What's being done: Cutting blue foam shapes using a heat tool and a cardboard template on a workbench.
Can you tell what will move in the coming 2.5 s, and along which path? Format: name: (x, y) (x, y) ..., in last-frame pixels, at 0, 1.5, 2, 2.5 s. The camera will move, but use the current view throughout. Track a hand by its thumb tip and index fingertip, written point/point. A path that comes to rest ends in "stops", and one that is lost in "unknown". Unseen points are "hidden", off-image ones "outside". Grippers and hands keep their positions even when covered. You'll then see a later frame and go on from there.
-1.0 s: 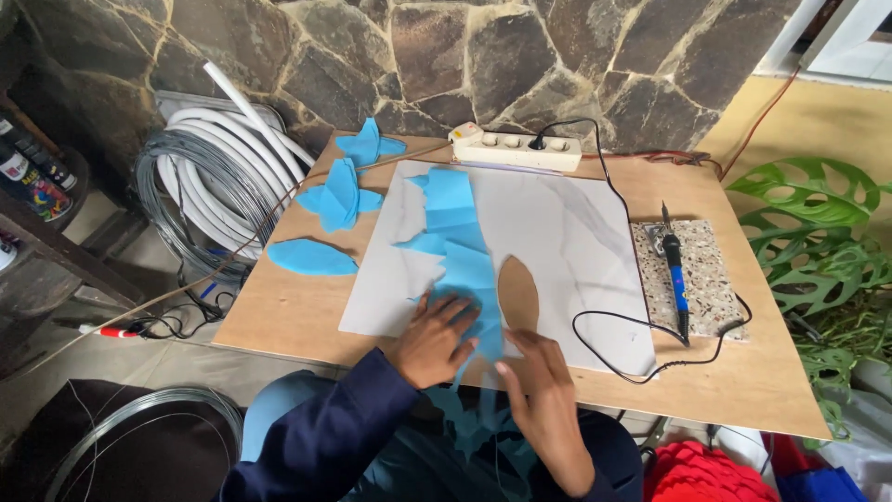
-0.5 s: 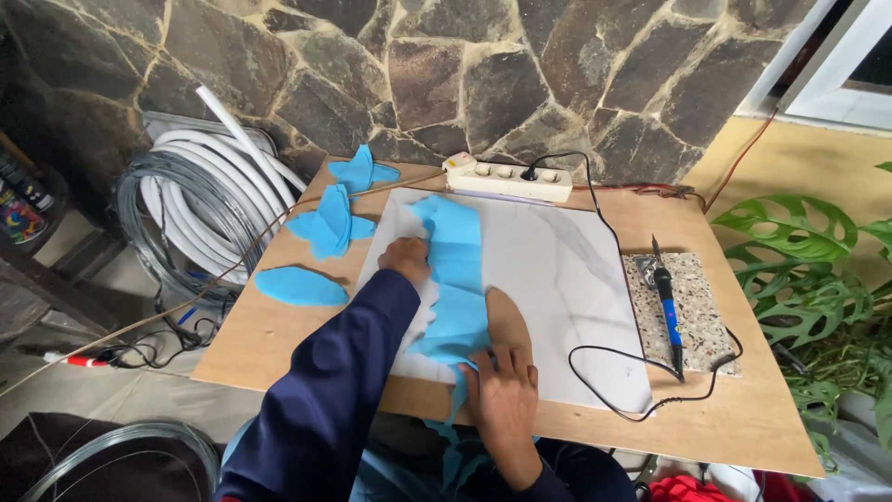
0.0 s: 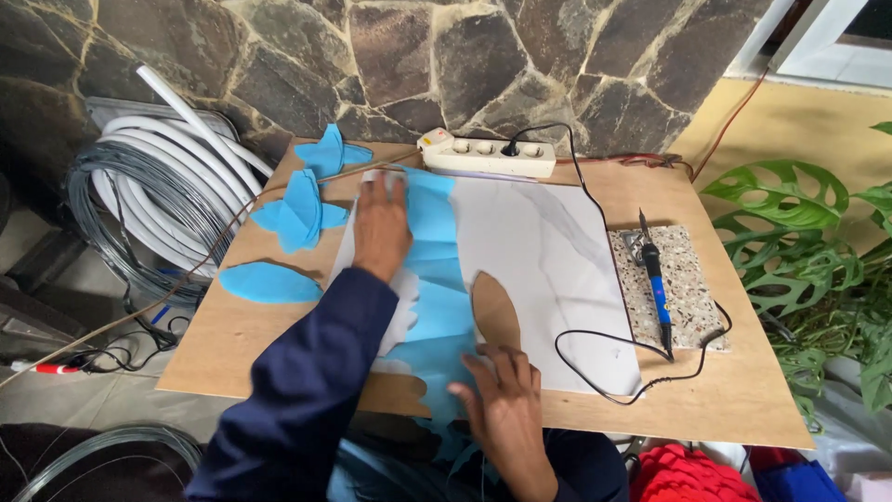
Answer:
long blue foam sheet: (439, 300) (455, 279) (450, 251) (458, 249)
brown cardboard petal template: (493, 311) (501, 260) (462, 316) (462, 313)
left hand: (393, 217)/(399, 175) (464, 317)/(458, 272) (458, 295)/(460, 266) (457, 292)/(463, 266)
right hand: (449, 384)/(464, 357) (514, 276)/(510, 268) (472, 351)/(472, 333) (465, 381)/(472, 346)

